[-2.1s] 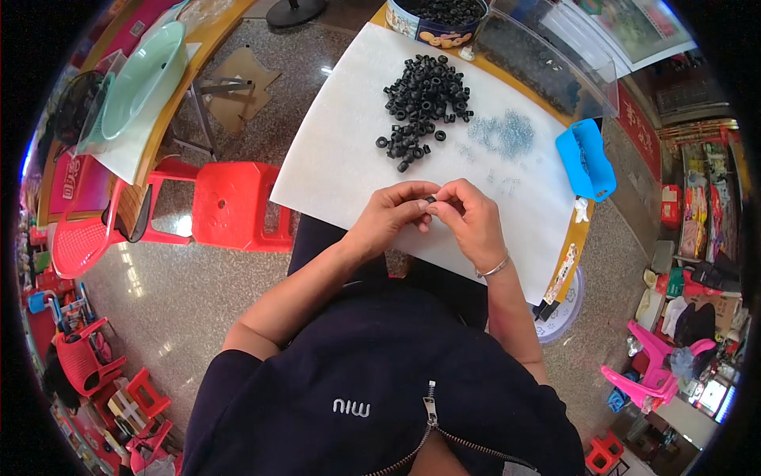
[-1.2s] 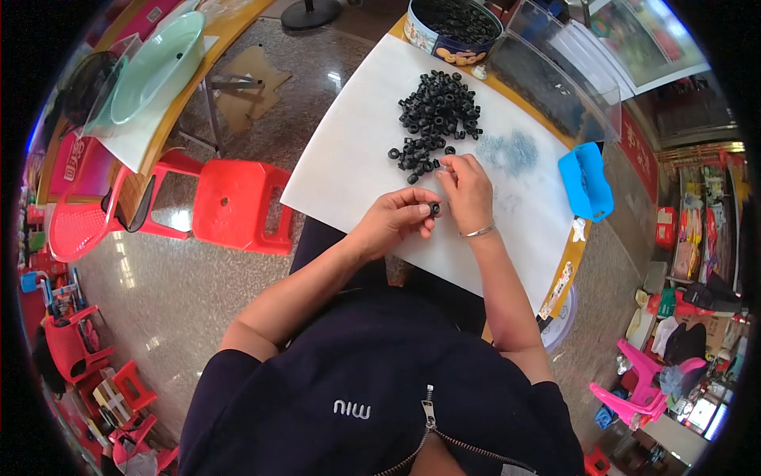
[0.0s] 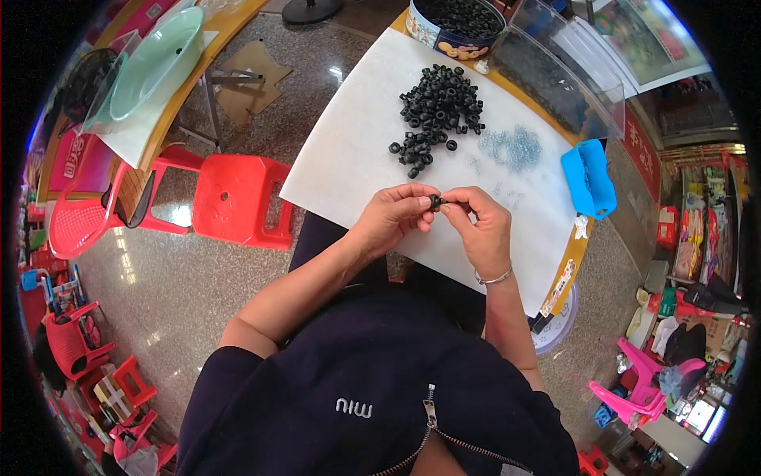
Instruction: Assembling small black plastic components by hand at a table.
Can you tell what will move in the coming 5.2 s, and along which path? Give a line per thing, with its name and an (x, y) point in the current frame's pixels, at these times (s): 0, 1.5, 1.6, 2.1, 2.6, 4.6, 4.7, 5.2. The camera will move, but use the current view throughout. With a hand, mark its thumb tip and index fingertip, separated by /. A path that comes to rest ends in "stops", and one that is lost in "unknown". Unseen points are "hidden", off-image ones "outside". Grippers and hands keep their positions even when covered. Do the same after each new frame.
left hand: (426, 199)/(435, 195) (441, 211)/(447, 208) (441, 211)/(446, 208) (434, 202)/(443, 203) (461, 221)/(472, 222) (470, 239)/(481, 234) (473, 243)/(482, 240) (469, 213)/(471, 225)
right hand: (448, 205)/(447, 198) (443, 216)/(442, 206) (442, 217)/(440, 206) (449, 207)/(450, 195) (476, 207)/(455, 201) (482, 218)/(469, 200) (487, 214)/(469, 204) (470, 217)/(460, 205)

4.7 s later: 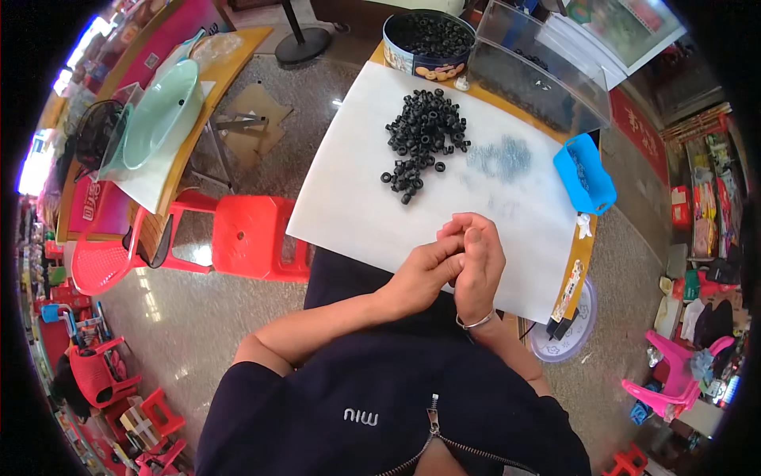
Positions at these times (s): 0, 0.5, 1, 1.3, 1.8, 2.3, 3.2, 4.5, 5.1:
black plastic ring: (440, 167) (440, 167) (440, 167) (440, 167) (441, 166) (435, 211) (441, 236) (421, 224) (414, 217)
left hand: (466, 258)/(477, 254) (458, 230)/(465, 241) (444, 227)/(456, 236) (430, 234)/(440, 240) (425, 232)/(434, 236) (422, 220)/(431, 211) (435, 228)/(442, 229) (412, 216)/(426, 217) (407, 209)/(422, 209)
right hand: (474, 229)/(457, 221) (458, 234)/(449, 223) (533, 174)/(535, 162) (592, 87)/(597, 81) (446, 174)/(444, 162) (444, 219)/(442, 206) (492, 241)/(496, 236) (422, 181)/(421, 171) (432, 211)/(427, 197)

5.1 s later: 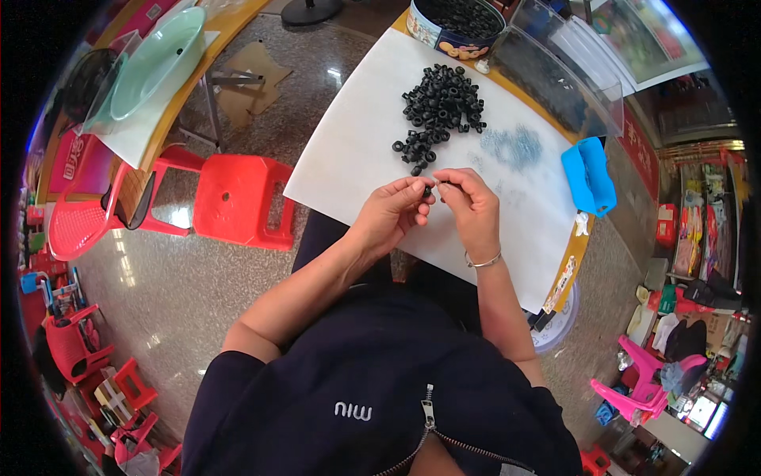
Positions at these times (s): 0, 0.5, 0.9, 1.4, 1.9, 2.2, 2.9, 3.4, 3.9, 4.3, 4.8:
black plastic ring: (426, 192) (430, 195) (432, 196) (435, 200) (436, 200) (437, 200) (437, 203) hidden hidden hidden hidden
small black plastic insert: (445, 183) (446, 192) (447, 194) (441, 199) (444, 201) (447, 199) (444, 204) hidden hidden hidden hidden
left hand: (418, 181)/(432, 184) (421, 185)/(434, 187) (421, 186)/(435, 189) (428, 191)/(437, 193) (426, 195)/(440, 195) (428, 196)/(439, 197) (430, 199)/(439, 198) (432, 205)/(439, 203) (440, 216)/(446, 218) (441, 207)/(450, 218) (442, 197)/(450, 216)
right hand: (444, 188)/(441, 173) (447, 199)/(445, 186) (451, 201)/(448, 185) (449, 205)/(447, 196) (452, 204)/(450, 193) (455, 206)/(452, 196) (454, 207)/(450, 198) (445, 213)/(445, 204) (443, 225)/(442, 213) (455, 214)/(453, 196) (446, 216)/(440, 204)

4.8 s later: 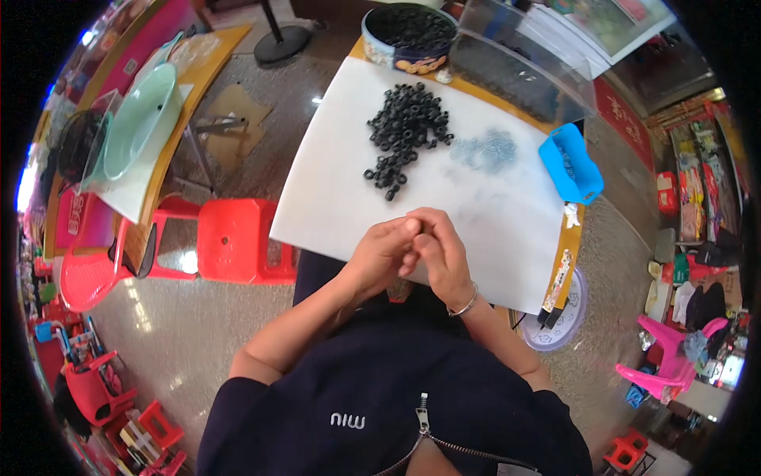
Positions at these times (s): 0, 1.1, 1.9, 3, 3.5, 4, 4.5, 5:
left hand: (414, 218)/(426, 234) (408, 225)/(420, 230) (418, 209)/(427, 206) (413, 218)/(423, 217) (412, 215)/(424, 217) (408, 214)/(420, 213) stops
right hand: (421, 235)/(414, 224) (412, 186)/(410, 176) (431, 224)/(431, 204) (446, 226)/(443, 219) (430, 229)/(425, 215) (412, 174)/(409, 166) (412, 172)/(413, 167) (428, 201)/(427, 188)

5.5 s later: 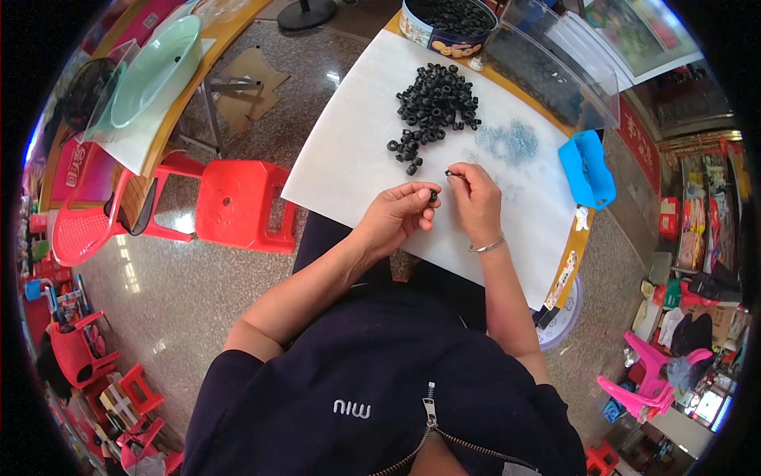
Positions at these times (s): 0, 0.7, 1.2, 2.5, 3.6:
black plastic ring: (433, 195) (435, 195) (434, 197) hidden (445, 210)
small black plastic insert: (448, 174) (444, 194) (441, 198) hidden hidden
left hand: (426, 191)/(437, 191) (427, 195)/(437, 191) (428, 195)/(437, 192) (435, 205)/(446, 209) (441, 208)/(447, 206)
right hand: (453, 179)/(453, 170) (450, 197)/(446, 189) (451, 200)/(448, 192) (444, 216)/(445, 206) (453, 218)/(455, 211)

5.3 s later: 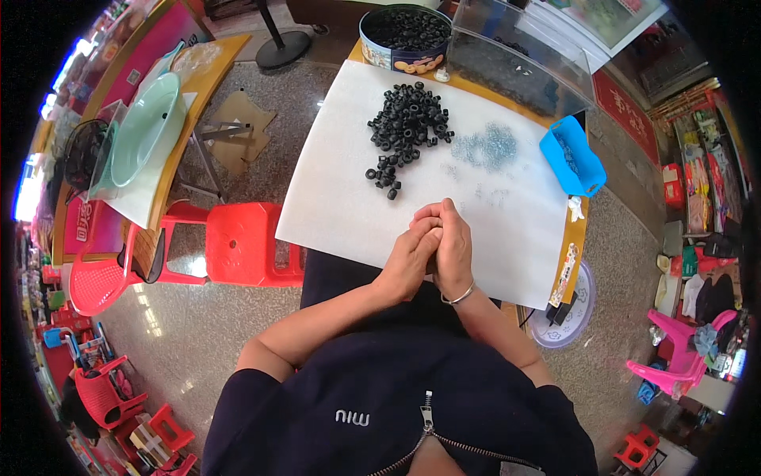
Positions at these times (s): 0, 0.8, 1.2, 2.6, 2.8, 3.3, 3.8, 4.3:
black plastic ring: hidden (449, 213) (555, 57) hidden hidden hidden hidden hidden
black plastic ring: (391, 194) (391, 194) (391, 194) (421, 212) (425, 219) stops
left hand: (437, 226)/(449, 227) (419, 210)/(440, 227) (415, 209)/(431, 219) (409, 207)/(423, 211) (415, 210)/(423, 214) (412, 213)/(419, 208) (415, 218)/(421, 214) (413, 219)/(422, 215)
right hand: (450, 202)/(420, 220) (451, 221)/(452, 206) (554, 62)/(568, 54) (430, 219)/(428, 201) (432, 225)/(425, 207) (438, 235)/(436, 219) (461, 209)/(465, 199) (432, 220)/(433, 212)

